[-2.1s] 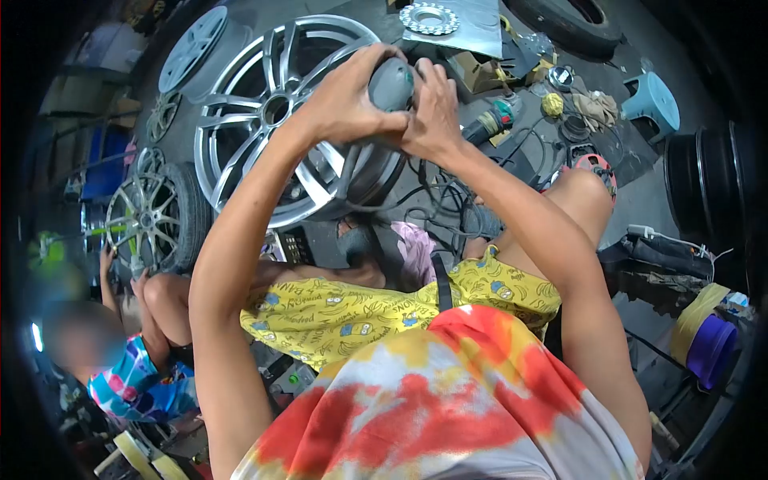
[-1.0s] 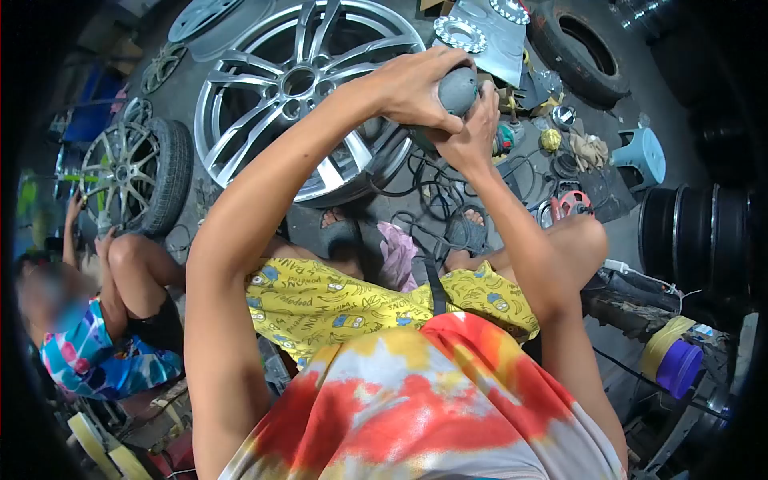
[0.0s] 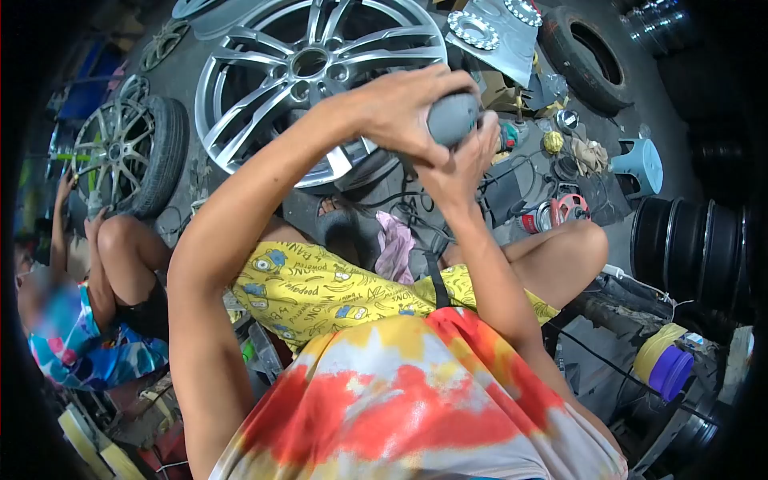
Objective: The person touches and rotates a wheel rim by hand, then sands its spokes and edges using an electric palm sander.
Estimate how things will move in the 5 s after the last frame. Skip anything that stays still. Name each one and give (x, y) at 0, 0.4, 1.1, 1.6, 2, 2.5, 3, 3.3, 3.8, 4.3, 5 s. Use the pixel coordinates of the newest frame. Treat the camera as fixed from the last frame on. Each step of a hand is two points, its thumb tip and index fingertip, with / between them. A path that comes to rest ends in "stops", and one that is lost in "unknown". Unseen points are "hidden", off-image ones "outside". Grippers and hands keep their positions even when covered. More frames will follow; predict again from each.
teal and grey electric palm sander: (449, 121) (456, 139) (445, 135) (470, 73) (456, 88) (455, 73) (461, 79) (463, 70) (448, 96) (444, 113) (448, 91)
left hand: (436, 153)/(467, 95) (446, 164)/(477, 108) (286, 51)/(269, 44) (266, 77)/(252, 96) stops
right hand: (411, 141)/(462, 113) (409, 152)/(472, 121) (415, 128)/(463, 105) (454, 59)/(472, 52) (432, 81)/(464, 62) (438, 82)/(475, 55) (444, 84)/(481, 62) (451, 80)/(478, 64) (429, 107)/(465, 79) (425, 117)/(469, 95) (428, 108)/(469, 87)

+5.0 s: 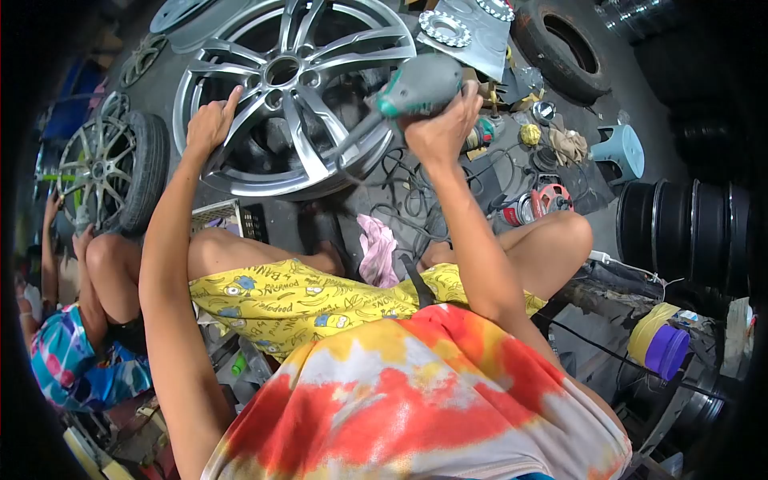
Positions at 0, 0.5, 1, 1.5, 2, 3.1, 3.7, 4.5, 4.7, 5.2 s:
teal and grey electric palm sander: (416, 89) (425, 70) (405, 153) (442, 31) (438, 38) (433, 41) (441, 59) (433, 67) (409, 110) (411, 81)
right hand: (398, 108)/(438, 83) (407, 85)/(448, 70) (375, 152)/(423, 118) (436, 20)/(441, 21) (417, 39)/(445, 22) (411, 46)/(443, 24) (412, 63)/(455, 43) (412, 76)/(445, 59) (390, 118)/(464, 91) (398, 96)/(437, 76)

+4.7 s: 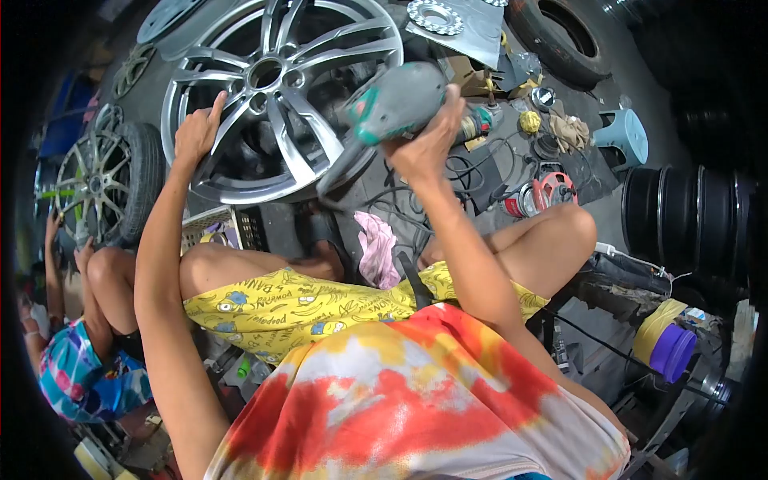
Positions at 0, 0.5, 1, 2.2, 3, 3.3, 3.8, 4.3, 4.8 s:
teal and grey electric palm sander: (394, 106) (395, 75) (406, 87) (417, 78) (318, 183) (374, 146) (355, 161) (387, 122) (359, 150)
right hand: (376, 114)/(450, 82) (383, 91)/(423, 67) (381, 98)/(439, 63) (393, 75)/(421, 52) (315, 203)/(300, 148) (358, 169)/(350, 113) (346, 184)/(328, 131) (366, 150)/(371, 103) (353, 172)/(336, 124)

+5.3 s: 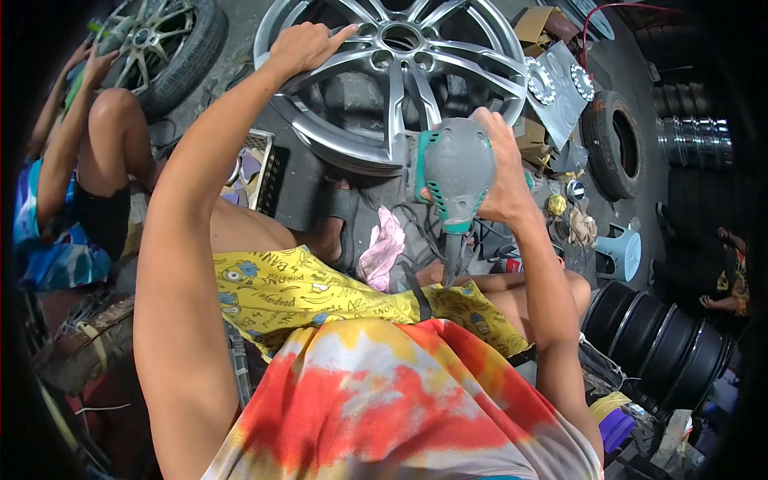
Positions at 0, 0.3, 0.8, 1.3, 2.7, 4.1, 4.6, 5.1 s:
teal and grey electric palm sander: (451, 168) (492, 173) (478, 186) (473, 175) (447, 165) (489, 197) (502, 174) (515, 174)
left hand: (358, 29)/(315, 47) (357, 28)/(319, 42) (475, 229)/(486, 140) (476, 215)/(489, 140) (437, 197)/(471, 140) (473, 231)/(513, 182) (484, 203)/(514, 150) (492, 198)/(527, 149)
right hand: (438, 185)/(454, 132) (464, 187)/(488, 138) (434, 186)/(479, 157) (445, 185)/(524, 167) (415, 181)/(475, 163) (434, 190)/(494, 166) (455, 175)/(511, 170) (472, 179)/(520, 175)

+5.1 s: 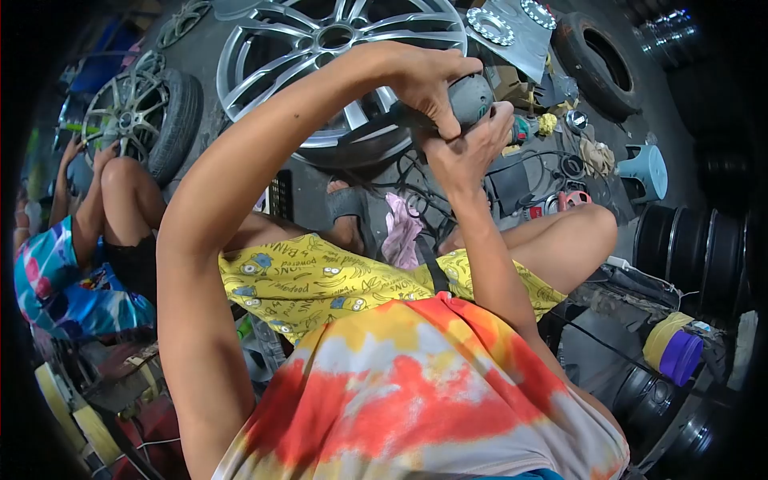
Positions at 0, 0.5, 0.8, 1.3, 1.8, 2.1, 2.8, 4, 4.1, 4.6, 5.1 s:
teal and grey electric palm sander: (462, 103) (456, 106) (442, 122) (395, 136) (307, 155) (435, 126) (463, 86) (491, 41) (487, 37) (473, 40) (472, 44)
left hand: (444, 131)/(467, 79) (440, 136)/(460, 82) (426, 150)/(447, 89) (398, 196)/(415, 129) (313, 194)/(303, 122) (434, 161)/(433, 93) (458, 115)/(462, 67) (493, 36)/(475, 30) (471, 23)/(460, 17) (334, 58)/(329, 56) (268, 67)/(265, 67)
right hand: (425, 124)/(468, 103) (426, 132)/(468, 104) (398, 138)/(454, 99) (378, 162)/(418, 123) (305, 170)/(306, 112) (398, 145)/(440, 95) (432, 106)/(478, 84) (483, 55)/(499, 10) (479, 51)/(492, 7) (468, 48)/outside (465, 50)/(470, 2)

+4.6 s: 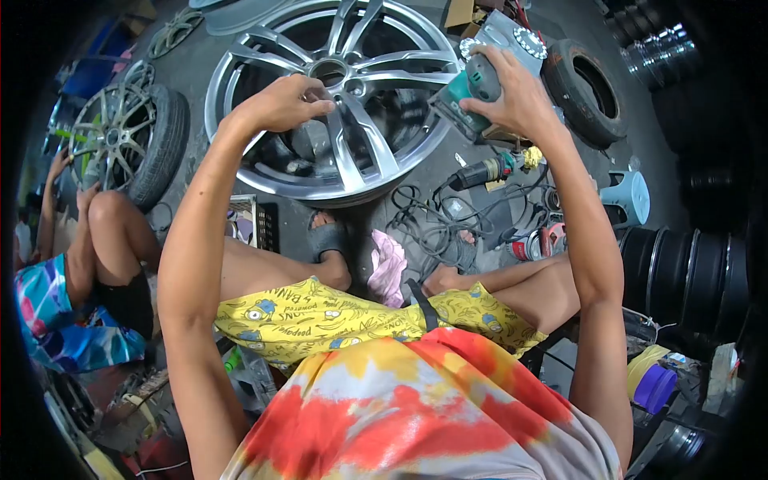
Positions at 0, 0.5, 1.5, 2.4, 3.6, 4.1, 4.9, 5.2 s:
teal and grey electric palm sander: (470, 91) (469, 96) (463, 107) (460, 120) (408, 182) (447, 154) (432, 185) (420, 180)
left hand: (329, 103)/(323, 98) (260, 106)/(257, 103) (242, 161)/(218, 164) (212, 138)/(209, 156) (215, 126)/(211, 141) (318, 161)/(303, 126) (397, 273)/(379, 252) (385, 279)/(365, 263)
right hand: (465, 99)/(474, 47) (461, 101)/(472, 50) (459, 118)/(475, 61) (479, 138)/(445, 92) (437, 196)/(401, 149) (462, 172)/(441, 118) (457, 202)/(432, 158) (442, 201)/(412, 155)

